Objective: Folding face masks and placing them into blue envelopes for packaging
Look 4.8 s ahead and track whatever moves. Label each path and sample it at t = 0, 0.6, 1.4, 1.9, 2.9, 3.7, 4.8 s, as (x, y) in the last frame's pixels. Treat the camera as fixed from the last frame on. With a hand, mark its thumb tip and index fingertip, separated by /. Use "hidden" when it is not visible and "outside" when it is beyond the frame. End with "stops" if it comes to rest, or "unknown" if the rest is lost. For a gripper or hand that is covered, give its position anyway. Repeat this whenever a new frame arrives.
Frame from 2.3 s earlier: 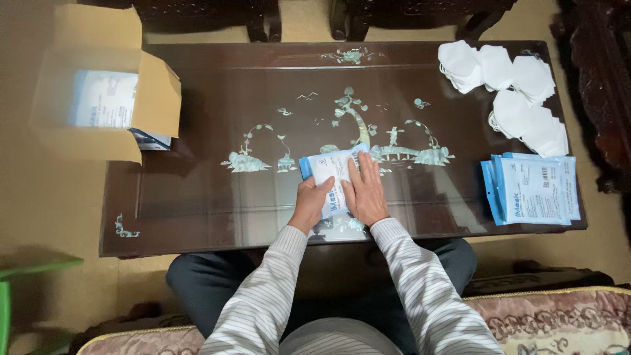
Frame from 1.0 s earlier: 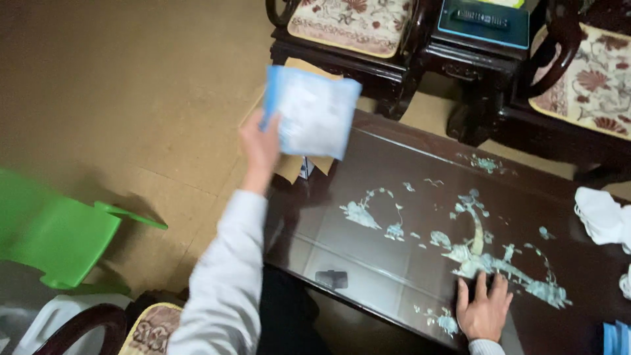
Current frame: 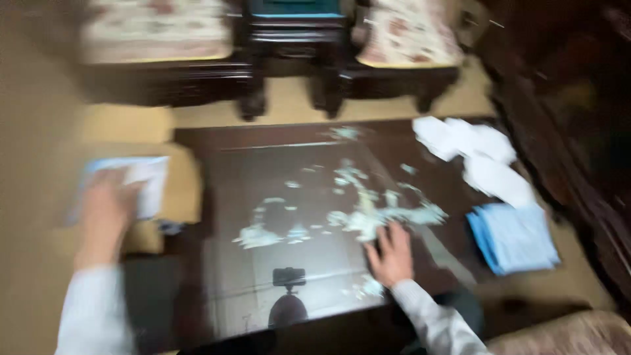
stack of white face masks: (485, 175) (490, 166) (427, 197) (353, 233) (222, 235) (222, 244) (222, 244)
left hand: (138, 185)/(127, 170) (292, 245)/(280, 233) (290, 249)/(275, 235) (362, 243)/(343, 236) (223, 249)/(198, 254) (337, 246)/(329, 244) (341, 242)/(340, 243)
right hand: (367, 245)/(378, 229) (491, 175)/(505, 164) (430, 201)/(440, 194) (359, 235)/(357, 230) (388, 245)/(401, 228) (356, 247)/(353, 244) (348, 240)/(352, 246)

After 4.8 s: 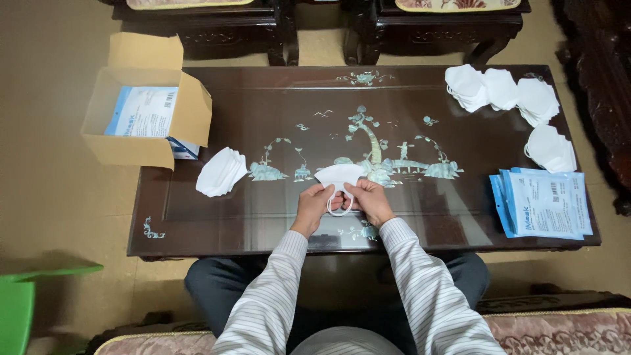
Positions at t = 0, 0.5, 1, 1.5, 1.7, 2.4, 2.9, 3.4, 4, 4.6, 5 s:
white face mask: (339, 178) (341, 176) (338, 197) (331, 188) (332, 189) (335, 191) (337, 191) (352, 198) (339, 193) (349, 184) hidden
blue and white mask envelope: (550, 203) (550, 203) (550, 203) (550, 203) (550, 202) (424, 179) (417, 180) (390, 183) (366, 189) stops
left hand: (334, 185)/(334, 187) (333, 189)/(334, 187) (326, 184)/(327, 178) (334, 184)/(330, 186) (335, 185)/(332, 186) (335, 187)/(334, 184) (337, 186)/(337, 186) (355, 192)/(354, 195) (347, 173)/(349, 182) (355, 191)/(348, 194) (354, 190)/(351, 192)
right hand: (343, 185)/(346, 191) (345, 190)/(345, 191) (347, 192)/(349, 184) (455, 183)/(471, 176) (502, 206)/(529, 199) (399, 181)/(405, 181) (388, 187)/(398, 178) (376, 192)/(378, 192) (359, 187)/(367, 170) stops

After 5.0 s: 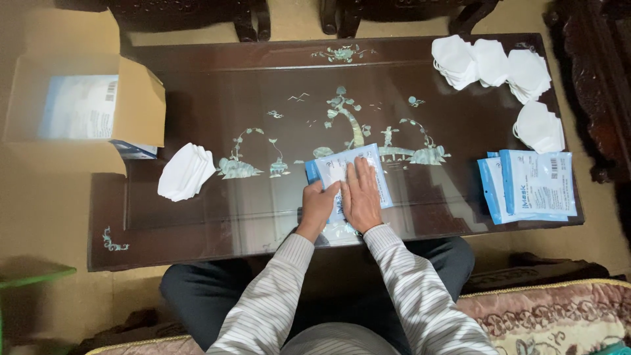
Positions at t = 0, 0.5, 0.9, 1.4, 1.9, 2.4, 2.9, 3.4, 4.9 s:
blue and white mask envelope: (349, 181) (350, 184) (356, 187) (426, 173) (426, 175) stops
white face mask: hidden hidden hidden hidden hidden hidden hidden (169, 180) (313, 171)
left hand: (338, 182)/(335, 183) (336, 184)/(325, 192) (306, 184)/(302, 177) (197, 170)/(187, 160) (161, 172)/(149, 163) (174, 176)/(148, 156) (177, 179)/(160, 155) (156, 182)/(157, 173) (312, 184)/(316, 181)
right hand: (343, 184)/(348, 164) (339, 186)/(345, 166) (337, 189)/(343, 171) (408, 174)/(414, 157) (410, 176)/(416, 159) (408, 176)/(414, 160) (409, 176)/(415, 159) (407, 178)/(422, 163) (322, 181)/(320, 189)

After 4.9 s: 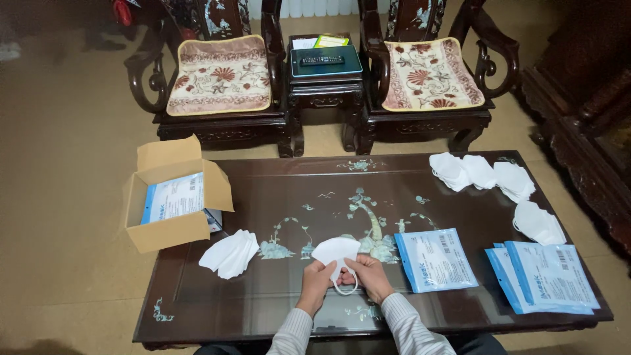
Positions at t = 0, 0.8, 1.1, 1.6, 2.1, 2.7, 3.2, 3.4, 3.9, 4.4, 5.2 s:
blue and white mask envelope: (436, 260) (436, 260) (436, 260) (436, 260) (437, 258) (386, 254) (375, 257) (364, 260) (363, 258) (363, 258) (378, 258)
white face mask: (336, 251) (337, 266) (334, 263) (337, 264) (336, 263) (350, 263) (350, 268) (339, 266) (349, 254) hidden hidden
left hand: (335, 263)/(339, 261) (327, 262)/(331, 253) (335, 260)/(336, 258) (335, 261)/(338, 258) (333, 261)/(337, 257) (351, 262)/(350, 261) (349, 270)/(347, 268) (336, 259)/(338, 262) (363, 262)/(352, 267) (356, 260)/(352, 262) (324, 264)/(321, 257)
right hand: (344, 260)/(342, 267) (347, 264)/(348, 256) (352, 261)/(355, 254) (407, 264)/(423, 252) (411, 262)/(416, 262) (374, 265)/(375, 266) (363, 269)/(365, 268) (355, 266)/(360, 266) (363, 264)/(369, 244) (361, 266)/(366, 245) (367, 265)/(372, 247)

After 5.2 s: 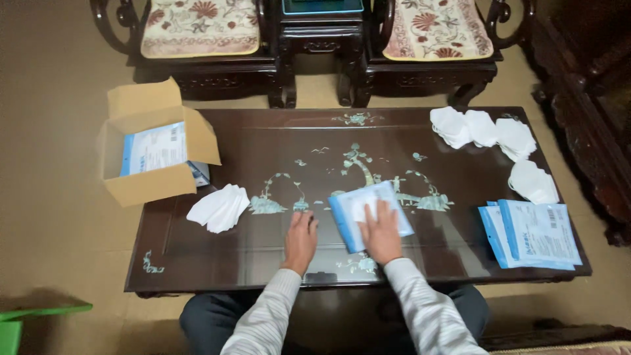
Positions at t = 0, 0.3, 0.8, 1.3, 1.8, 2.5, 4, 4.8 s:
blue and white mask envelope: (371, 216) (423, 215) (434, 213) (434, 213) (431, 212) (431, 212) (431, 212) (413, 211)
white face mask: hidden hidden hidden (203, 215) (232, 205) (328, 209) (327, 220) (336, 226)
left hand: (317, 222)/(313, 214) (247, 209)/(240, 192) (199, 217)/(184, 203) (203, 224)/(183, 208) (229, 218)/(217, 213) (325, 214)/(323, 216) (328, 216)/(323, 217) (333, 221)/(331, 221)
right hand: (360, 223)/(366, 205) (411, 219)/(418, 204) (422, 217)/(431, 203) (422, 216)/(430, 203) (420, 212)/(437, 201) (337, 218)/(338, 220) (380, 206)/(385, 200) (398, 218)/(401, 216)

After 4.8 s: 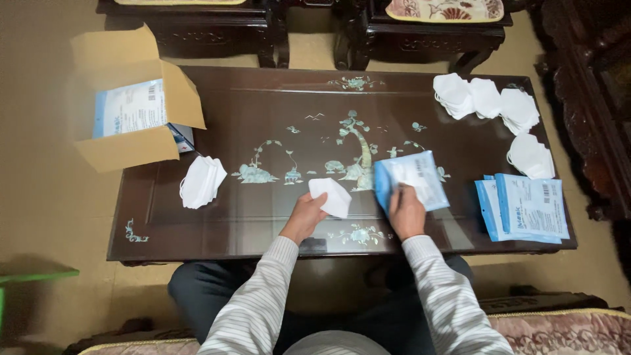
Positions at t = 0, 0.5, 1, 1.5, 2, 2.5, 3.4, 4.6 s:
stack of white face masks: (202, 181) (202, 181) (202, 181) (202, 181) (202, 181) (202, 181) (202, 181) (189, 195)
blue and white mask envelope: (411, 184) (359, 191) (350, 193) (352, 191) (352, 191) (352, 192) (372, 188) (430, 188)
left hand: (328, 192)/(326, 192) (331, 196)/(327, 195) (338, 191)/(334, 193) (344, 196)/(338, 199) (347, 190)/(343, 193) (344, 194)/(338, 193) (282, 188)/(278, 181) (233, 180)/(230, 180)
right hand: (395, 191)/(399, 189) (340, 202)/(344, 204) (351, 196)/(359, 176) (350, 198)/(357, 176) (349, 199)/(355, 178) (348, 199)/(354, 179) (361, 193)/(370, 174) (421, 190)/(431, 175)

